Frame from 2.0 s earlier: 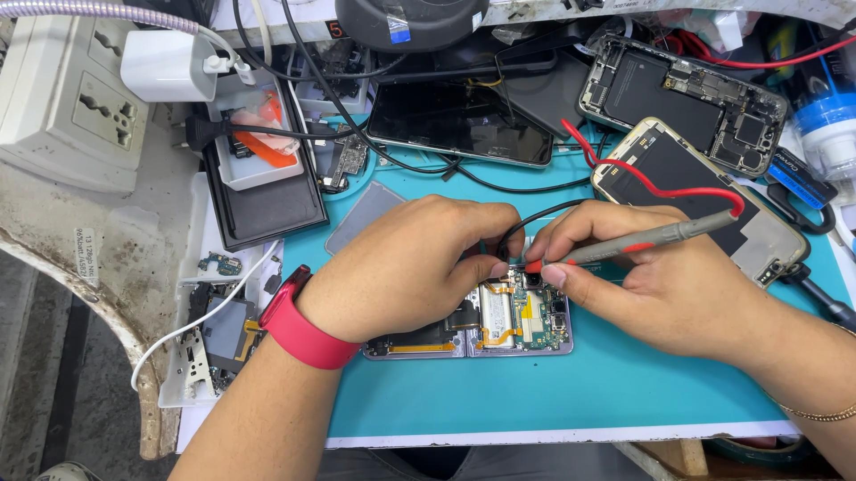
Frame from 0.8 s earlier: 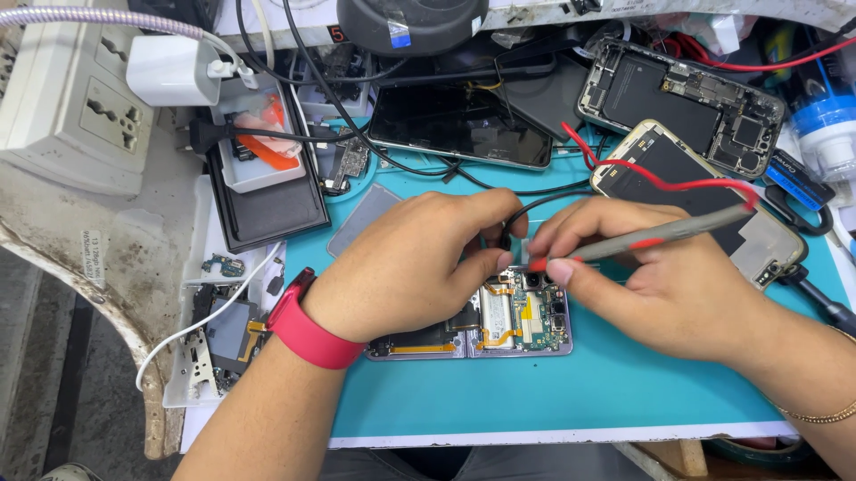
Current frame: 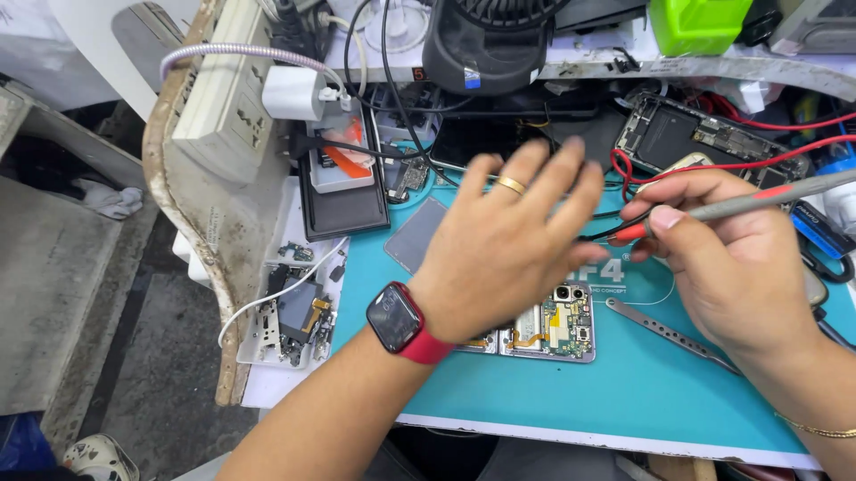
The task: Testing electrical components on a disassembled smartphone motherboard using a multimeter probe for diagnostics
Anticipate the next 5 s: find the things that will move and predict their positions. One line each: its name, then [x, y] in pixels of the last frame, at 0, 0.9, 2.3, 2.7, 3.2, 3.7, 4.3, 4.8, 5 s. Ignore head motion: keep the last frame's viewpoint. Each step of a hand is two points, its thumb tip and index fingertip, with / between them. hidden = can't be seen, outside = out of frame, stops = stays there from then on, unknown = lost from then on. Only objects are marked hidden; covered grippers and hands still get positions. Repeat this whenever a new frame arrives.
red and grey multimeter probe: [733, 206] [722, 207] [663, 262] [667, 257] [677, 250] [682, 249] [687, 255] [680, 264] [672, 267]
black multimeter probe: [595, 238] [579, 249] [518, 256] [521, 255] [531, 255] [527, 261] [588, 265] [582, 269] [579, 268]
left hand: [609, 254]/[592, 171] [539, 152]/[528, 55] [511, 274]/[515, 272] [512, 276]/[522, 270] [518, 276]/[530, 270] [517, 276]/[524, 274] [531, 280]/[551, 280] stops
right hand: [655, 210]/[645, 194] [639, 216]/[629, 204] [599, 271]/[595, 274] [600, 274]/[592, 273] [605, 271]/[596, 276] [606, 273]/[602, 275] [635, 262]/[641, 271] [620, 280]/[626, 292] [610, 285]/[619, 294]

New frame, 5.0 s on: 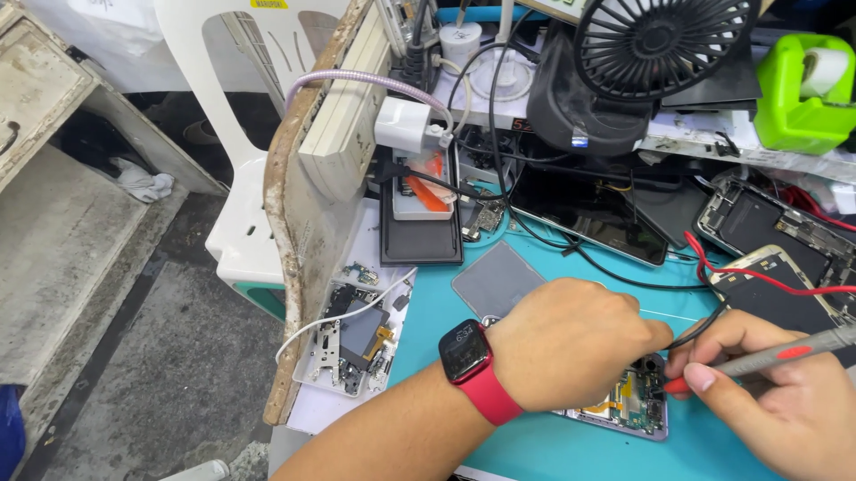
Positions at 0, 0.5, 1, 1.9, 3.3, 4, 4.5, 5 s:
red and grey multimeter probe: [762, 361] [750, 363] [741, 360] [735, 360] [738, 362] stops
black multimeter probe: [667, 346] [616, 327] stops
left hand: [613, 350]/[635, 352] [600, 341]/[611, 337] [600, 340]/[608, 342] [604, 341]/[616, 337] stops
right hand: [690, 367]/[697, 377] [668, 378]/[677, 384] [665, 371]/[663, 375] stops

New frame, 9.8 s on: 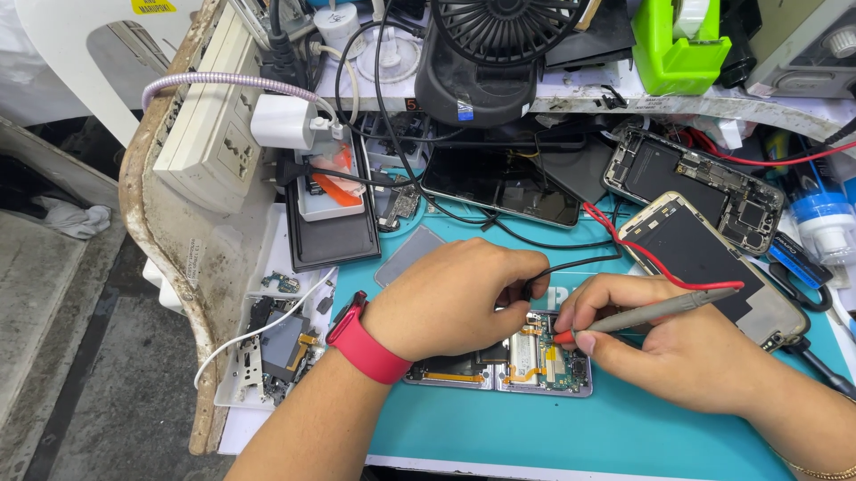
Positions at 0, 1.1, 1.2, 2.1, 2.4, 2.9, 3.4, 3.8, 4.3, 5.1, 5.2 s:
red and grey multimeter probe: [645, 314] [646, 316] [646, 316] [650, 312] [644, 337] [640, 343] [641, 344] [641, 344] [637, 334] stops
right hand: [580, 335]/[581, 343] [583, 336]/[583, 344] [583, 336]/[585, 346] [586, 350]/[605, 343] [579, 377]/[595, 373] [577, 382]/[584, 389] [578, 385]/[582, 389] [579, 385]/[583, 389] [577, 377]/[587, 378] [575, 380]/[578, 383] [576, 380]/[577, 383]

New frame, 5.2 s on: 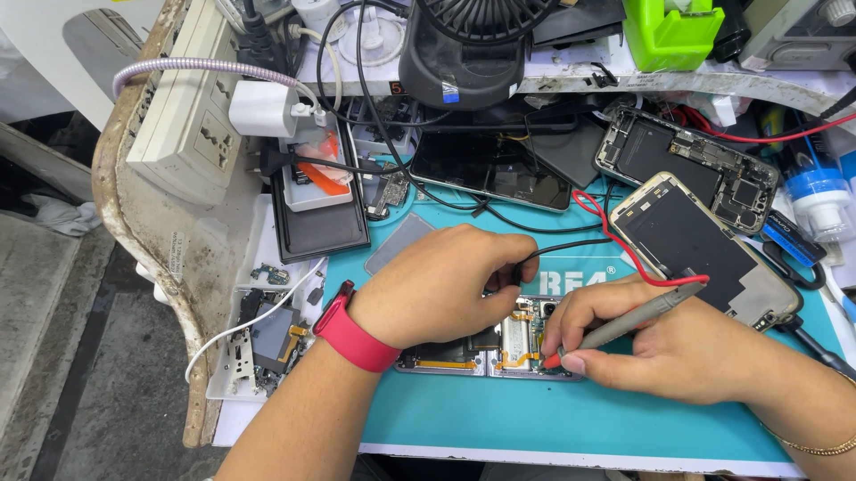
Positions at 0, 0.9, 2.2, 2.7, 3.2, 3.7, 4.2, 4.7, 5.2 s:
black multimeter probe: [515, 274] [515, 273] [514, 274] [513, 274] [529, 282] [497, 274] [481, 273] stops
left hand: [500, 289]/[519, 288] [503, 288]/[519, 287] [504, 289]/[520, 289] [502, 288]/[518, 288] [527, 297]/[532, 294] [478, 287]/[499, 294] [460, 285]/[482, 287] stops
right hand: [567, 363]/[568, 367] [565, 350]/[571, 351] stops

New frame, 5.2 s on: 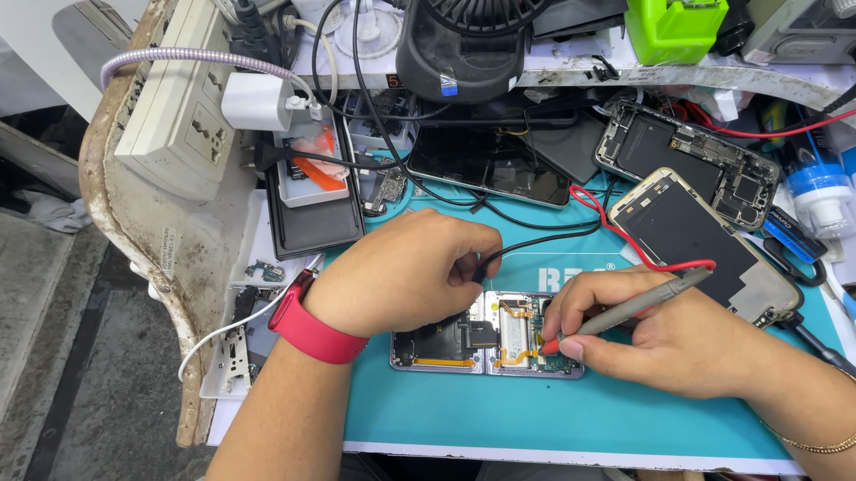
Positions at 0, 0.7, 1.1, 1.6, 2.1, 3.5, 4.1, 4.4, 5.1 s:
red and grey multimeter probe: [626, 310] [627, 305] [626, 308] [626, 308] [625, 307] [646, 280] [636, 297] stops
black multimeter probe: [479, 273] [482, 270] [482, 269] [483, 269] [482, 269] [517, 276] [515, 272] [509, 265] [495, 355]
left hand: [459, 282]/[476, 285] [459, 281]/[481, 284] [460, 283]/[480, 285] [461, 282]/[481, 284] [460, 283]/[482, 284] [510, 288]/[515, 287] [515, 290]/[513, 289] [526, 269]/[528, 277] [501, 362]/[505, 345]
right hand: [565, 349]/[570, 347] [564, 339]/[566, 340] [564, 343]/[566, 344] [564, 343]/[566, 344] [563, 343]/[568, 344] [572, 300]/[575, 301] [561, 322]/[570, 323] stops

